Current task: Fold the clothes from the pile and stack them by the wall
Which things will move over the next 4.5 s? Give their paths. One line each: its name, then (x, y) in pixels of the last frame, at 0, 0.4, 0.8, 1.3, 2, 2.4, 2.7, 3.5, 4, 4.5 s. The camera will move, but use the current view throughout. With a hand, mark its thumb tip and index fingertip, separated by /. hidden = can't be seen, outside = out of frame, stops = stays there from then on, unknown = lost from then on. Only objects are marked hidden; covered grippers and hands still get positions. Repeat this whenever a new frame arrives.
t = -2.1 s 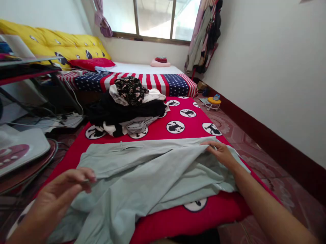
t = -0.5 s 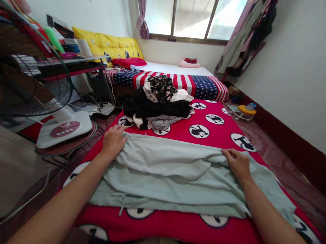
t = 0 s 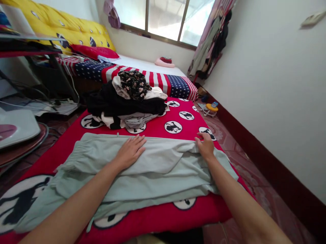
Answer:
pale green trousers: (145, 169) (148, 171) (148, 173) (157, 170) (149, 173) (140, 168) (150, 170) (143, 177) (137, 178) (160, 171)
left hand: (146, 148)/(148, 140) (148, 159)/(148, 141) (147, 168)/(148, 141) (149, 160)/(148, 141) (98, 142)/(97, 141) (124, 144)/(125, 140) (157, 156)/(161, 154) (159, 163)/(162, 147) (161, 170)/(168, 155) (140, 152)/(142, 142)
right hand: (195, 138)/(195, 136) (191, 150)/(189, 151) (191, 155)/(187, 152) (154, 175)/(150, 167) (156, 169)/(150, 167) (156, 167)/(155, 163) (207, 144)/(205, 142) (212, 146)/(214, 150) (213, 168)/(216, 172) (153, 174)/(151, 168)

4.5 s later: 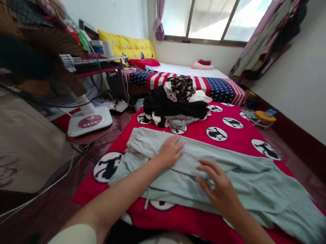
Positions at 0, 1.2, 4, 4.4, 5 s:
pale green trousers: (204, 176) (209, 172) (279, 120) (261, 120) (242, 119)
left hand: (184, 152)/(185, 143) (127, 146)/(126, 141) (209, 159)/(215, 156) (207, 158)/(214, 156) (209, 156)/(214, 155)
right hand: (202, 177)/(200, 170) (144, 150)/(139, 139) outside unknown

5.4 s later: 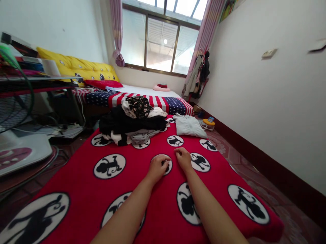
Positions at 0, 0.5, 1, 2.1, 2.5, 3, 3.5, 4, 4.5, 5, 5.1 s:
black floral garment: (139, 106) (139, 106) (139, 106) (139, 106) (139, 106) (141, 106) (140, 108) (149, 148) (156, 155) (158, 164) (165, 165)
left hand: (168, 161)/(172, 161) (168, 162)/(172, 161) (152, 169)/(160, 161) (147, 149)/(148, 144) (148, 152)/(150, 147) (143, 120)/(146, 106) (138, 117)/(141, 115) (162, 176)/(163, 173) (154, 168)/(154, 168) (157, 165)/(159, 165) (147, 154)/(149, 155)
right hand: (177, 152)/(174, 152) (176, 152)/(173, 151) (175, 153)/(173, 153) (174, 153)/(172, 153) (174, 153)/(171, 154) (174, 153)/(170, 154) (174, 153)/(171, 154) (174, 147)/(173, 147) (171, 148)/(177, 142) (169, 155)/(165, 153) (191, 148)/(190, 144)

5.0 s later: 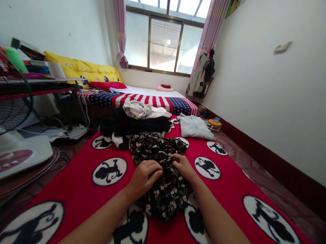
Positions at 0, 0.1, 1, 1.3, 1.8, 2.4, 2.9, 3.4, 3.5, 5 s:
black floral garment: (162, 169) (169, 170) (184, 166) (185, 166) (183, 166) (184, 165) (189, 164) (189, 164) (189, 164) (185, 165)
gray garment: (146, 140) (146, 140) (146, 140) (147, 142) (149, 132) (151, 132) (148, 132) stops
left hand: (161, 171)/(162, 172) (149, 159)/(152, 160) (143, 156)/(146, 152) (148, 159)/(151, 152) (157, 140)/(155, 135) (163, 143)/(160, 136) (143, 158)/(139, 144) (143, 160)/(147, 145) (144, 161)/(149, 146) (147, 160)/(154, 146)
right hand: (173, 160)/(169, 157) (198, 152)/(197, 147) (172, 159)/(174, 153) (173, 159)/(174, 158) (173, 159)/(173, 159) (173, 159)/(173, 159) (162, 159)/(167, 144) (151, 166)/(154, 150) (151, 167)/(153, 150) (181, 155)/(179, 153)

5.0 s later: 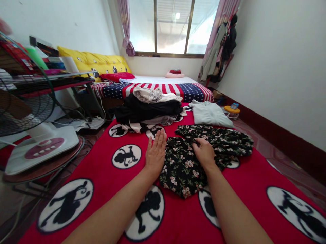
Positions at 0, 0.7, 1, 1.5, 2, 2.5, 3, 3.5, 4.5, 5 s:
black floral garment: (199, 152) (160, 149) (156, 155) (159, 159) (159, 159) (156, 155) (160, 154) (184, 153) (155, 141) (146, 144)
left hand: (160, 147)/(166, 133) (117, 129)/(118, 125) (146, 137)/(143, 127) (159, 147)/(166, 134) (159, 147)/(167, 134) (152, 144)/(150, 135) (141, 137)/(140, 132) (170, 158)/(169, 142) (127, 135)/(131, 133) (172, 154)/(173, 136)
right hand: (194, 143)/(192, 141) (140, 149)/(137, 140) (176, 143)/(183, 129) (169, 149)/(165, 134) (170, 149)/(166, 134) (177, 144)/(177, 137) (201, 135)/(199, 139) (209, 136)/(219, 130) (216, 137)/(220, 133) (199, 135)/(196, 130)

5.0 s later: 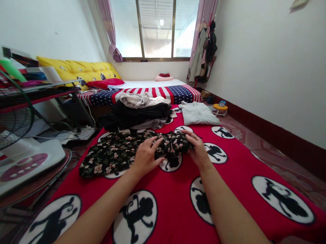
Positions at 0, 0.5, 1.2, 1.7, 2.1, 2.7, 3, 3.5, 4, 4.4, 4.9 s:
black floral garment: (133, 150) (134, 151) (139, 148) (162, 161) (161, 164) (161, 171) (160, 174) (156, 159) (149, 157) (166, 158) (163, 158)
left hand: (163, 157)/(162, 139) (155, 147)/(163, 140) (136, 158)/(143, 157) (151, 194)/(158, 195) (144, 148)/(144, 133) (149, 177)/(141, 183) (156, 149)/(148, 138) (160, 119)/(157, 111) (150, 165)/(153, 159) (151, 178)/(155, 171) (142, 190)/(145, 180)
right hand: (185, 136)/(182, 131) (173, 145)/(173, 135) (188, 136)/(188, 135) unknown

